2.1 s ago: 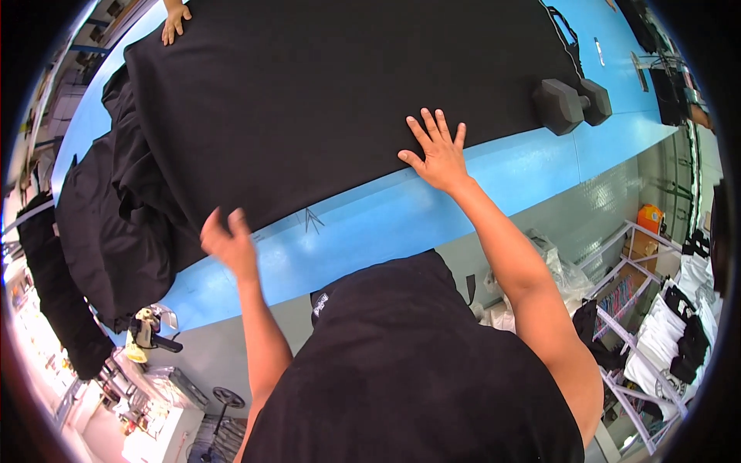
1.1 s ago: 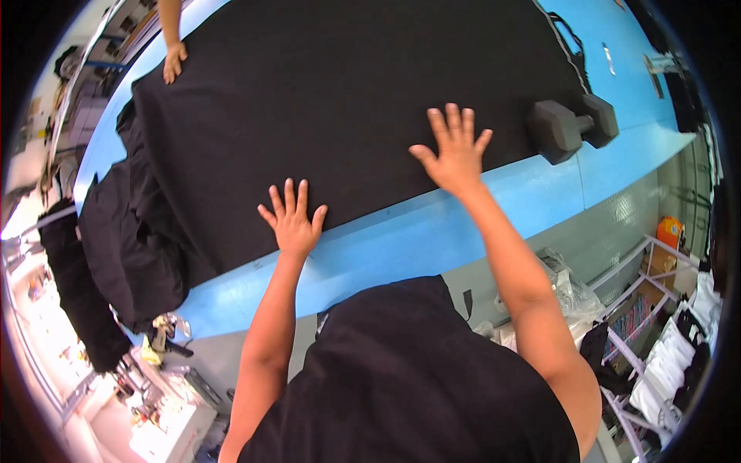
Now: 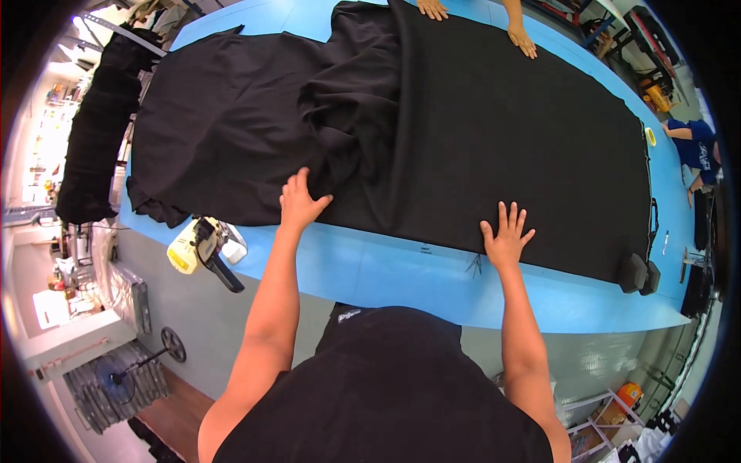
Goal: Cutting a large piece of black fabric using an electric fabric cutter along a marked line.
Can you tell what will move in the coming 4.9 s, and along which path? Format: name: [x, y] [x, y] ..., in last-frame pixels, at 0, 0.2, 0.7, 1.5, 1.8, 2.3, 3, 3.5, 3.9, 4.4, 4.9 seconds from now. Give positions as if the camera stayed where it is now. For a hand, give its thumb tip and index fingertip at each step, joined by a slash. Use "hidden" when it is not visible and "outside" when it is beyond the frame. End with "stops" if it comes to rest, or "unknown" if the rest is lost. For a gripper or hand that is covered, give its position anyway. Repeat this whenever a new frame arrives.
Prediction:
large black fabric: [434, 133] [437, 130] [439, 130] [436, 130] [445, 131] [441, 136] [436, 146] [441, 146] [441, 145] [446, 155] [446, 155]
left hand: [322, 188]/[307, 169] [290, 157]/[293, 148] [150, 128]/[145, 123] [200, 121]/[198, 115] [232, 150]/[250, 151] [286, 189]/[286, 191] [295, 205]/[293, 217] [296, 208]/[292, 223] [299, 210]/[295, 226] [300, 195]/[289, 193] [357, 191]/[347, 164]
right hand: [483, 222]/[503, 202] [466, 208]/[489, 189] [454, 208]/[476, 188] unknown

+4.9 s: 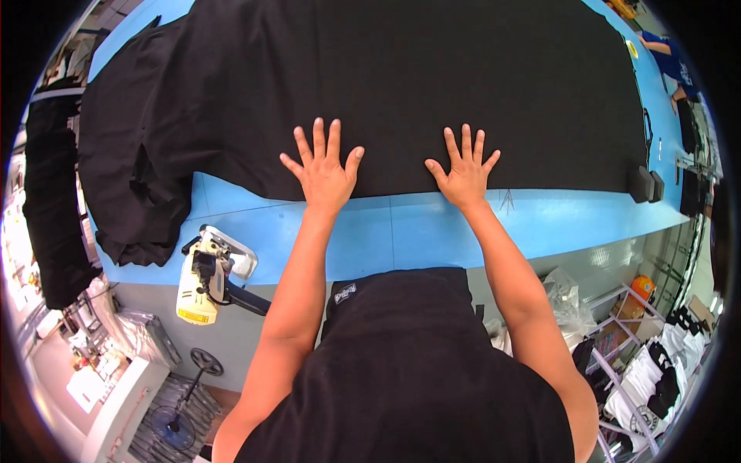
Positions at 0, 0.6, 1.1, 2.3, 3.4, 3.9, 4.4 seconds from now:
electric fabric cutter: [211, 278] [211, 278] [211, 278] [211, 278] [211, 278] [214, 271] [310, 301]
left hand: [360, 153]/[337, 125] [376, 166]/[360, 133] [361, 170]/[344, 138] [342, 161]/[321, 134] [283, 314]/[278, 314] [269, 340]/[277, 324] [250, 252]/[245, 246]
right hand: [426, 161]/[446, 128] [422, 163]/[441, 129] [474, 160]/[495, 135] [562, 159]/[580, 148] [297, 266]/[297, 250] [240, 276]/[236, 260] [332, 314]/[330, 302]

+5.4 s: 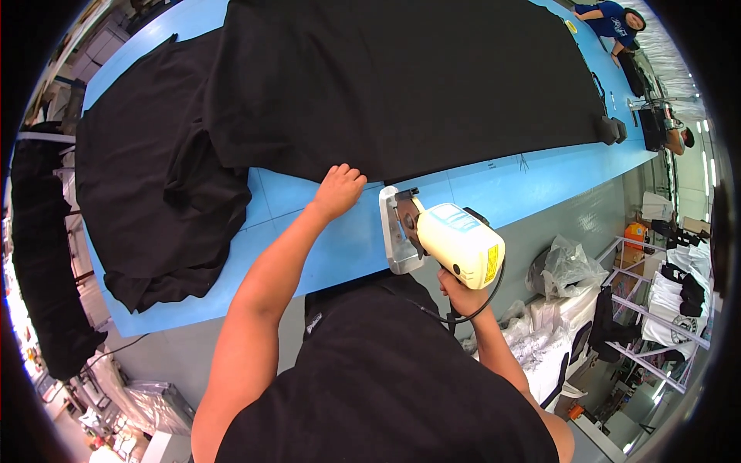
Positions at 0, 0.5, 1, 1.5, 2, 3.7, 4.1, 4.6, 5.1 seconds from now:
electric fabric cutter: [442, 237] [440, 229] [433, 190] [407, 92] outside [308, 296] [289, 298] stops
large black fabric: [446, 75] [451, 79] [450, 65] [460, 40] [440, 25] [458, 78] [458, 78] [475, 88] [463, 93]
left hand: [359, 186]/[359, 182] [361, 190]/[359, 189] [364, 196]/[364, 192] [356, 208]/[355, 204] [346, 227]/[346, 223] [308, 338]/[304, 329] [399, 300]/[396, 294] [378, 176]/[373, 187] [378, 175]/[372, 190]
right hand: [439, 276]/[440, 260] [431, 261]/[433, 246] [425, 224]/[426, 219] [400, 129]/[396, 123] [360, 20]/[361, 23] [332, 295]/[317, 278] [306, 302]/[292, 273] [470, 163]/[471, 150] [453, 143]/[457, 117]

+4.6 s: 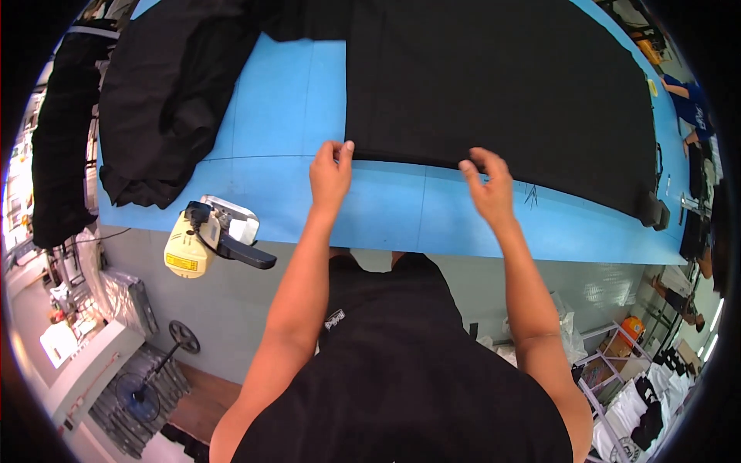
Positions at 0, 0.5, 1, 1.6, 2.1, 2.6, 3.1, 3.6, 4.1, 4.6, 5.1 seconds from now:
large black fabric: [486, 75] [479, 83] [474, 83] [474, 83] [467, 87] [474, 84] [483, 94] stops
left hand: [349, 145]/[343, 156] [352, 145]/[342, 159] [351, 147]/[341, 153] [381, 131]/[373, 107] [363, 161]/[365, 150] [366, 160]/[368, 152] [362, 165]/[365, 148] [367, 169]/[369, 144] [400, 172]/[418, 138] [434, 175]/[459, 143] [444, 181]/[471, 149]
right hand: [458, 165]/[467, 152] [452, 137]/[469, 111] [435, 142]/[451, 108] [391, 144]/[402, 109] [400, 167]/[386, 134] [398, 167]/[381, 140] [398, 167]/[382, 140] [410, 173]/[395, 135] [460, 179]/[451, 147] [485, 185]/[479, 147] [497, 190]/[494, 150]

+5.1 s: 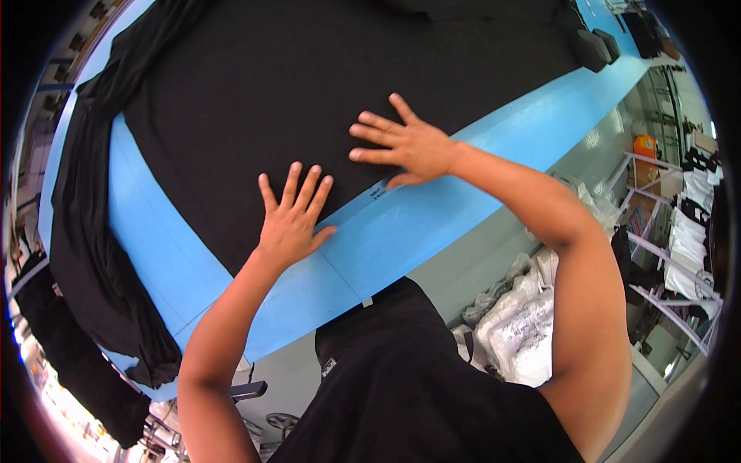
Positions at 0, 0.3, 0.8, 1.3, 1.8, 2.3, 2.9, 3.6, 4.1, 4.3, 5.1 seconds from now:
black hex dumbbell: [596, 49] [596, 49] [596, 49] [596, 49] [596, 49] [596, 49] [596, 49] [596, 49] [583, 50] [588, 52] [617, 60]
left hand: [335, 225]/[333, 176] [367, 196]/[377, 151] [419, 181]/[424, 127] [440, 151]/[449, 115] [476, 127]/[485, 93] [523, 107]/[526, 72] [528, 98]/[528, 68] [548, 90]/[544, 55] [545, 81]/[539, 53] [545, 86]/[539, 57] [561, 83]/[559, 59]
right hand: [398, 182]/[358, 154] [425, 159]/[393, 127] [464, 148]/[434, 112] [473, 131]/[451, 99] [513, 108]/[496, 74] [544, 97]/[529, 62] [540, 92]/[529, 61] [608, 68]/[605, 43] [576, 55]/[570, 48] [579, 59]/[574, 51] [612, 65]/[607, 57]

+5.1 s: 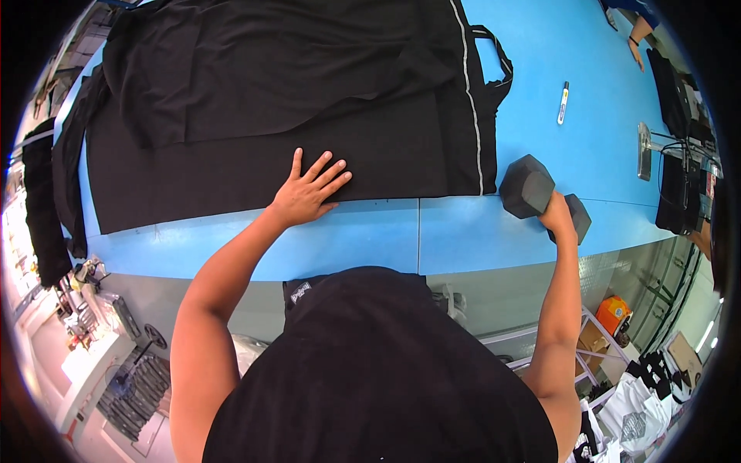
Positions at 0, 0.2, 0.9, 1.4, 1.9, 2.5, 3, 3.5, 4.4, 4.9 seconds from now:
wrinkled black fabric sheet: [272, 64] [272, 64] [272, 64] [272, 64] [274, 50] [278, 27] [263, 69] [294, 88] [296, 111] [285, 105]
left hand: [336, 206]/[350, 174] [329, 213]/[341, 178] [332, 209]/[349, 180] [325, 207]/[342, 181] [213, 138]/[212, 126] [158, 97]/[157, 94] [153, 198]/[150, 195] [199, 185]/[198, 186] [197, 206]/[196, 206] [170, 211]/[169, 211]
right hand: [541, 207]/[542, 191] [514, 196]/[525, 156] [383, 204]/[362, 170] [391, 204]/[369, 171] [404, 46]/[416, 41] [472, 1]/[486, 0] [499, 124]/[502, 114] [458, 147]/[460, 153] [450, 181]/[453, 181] [472, 179]/[472, 181]

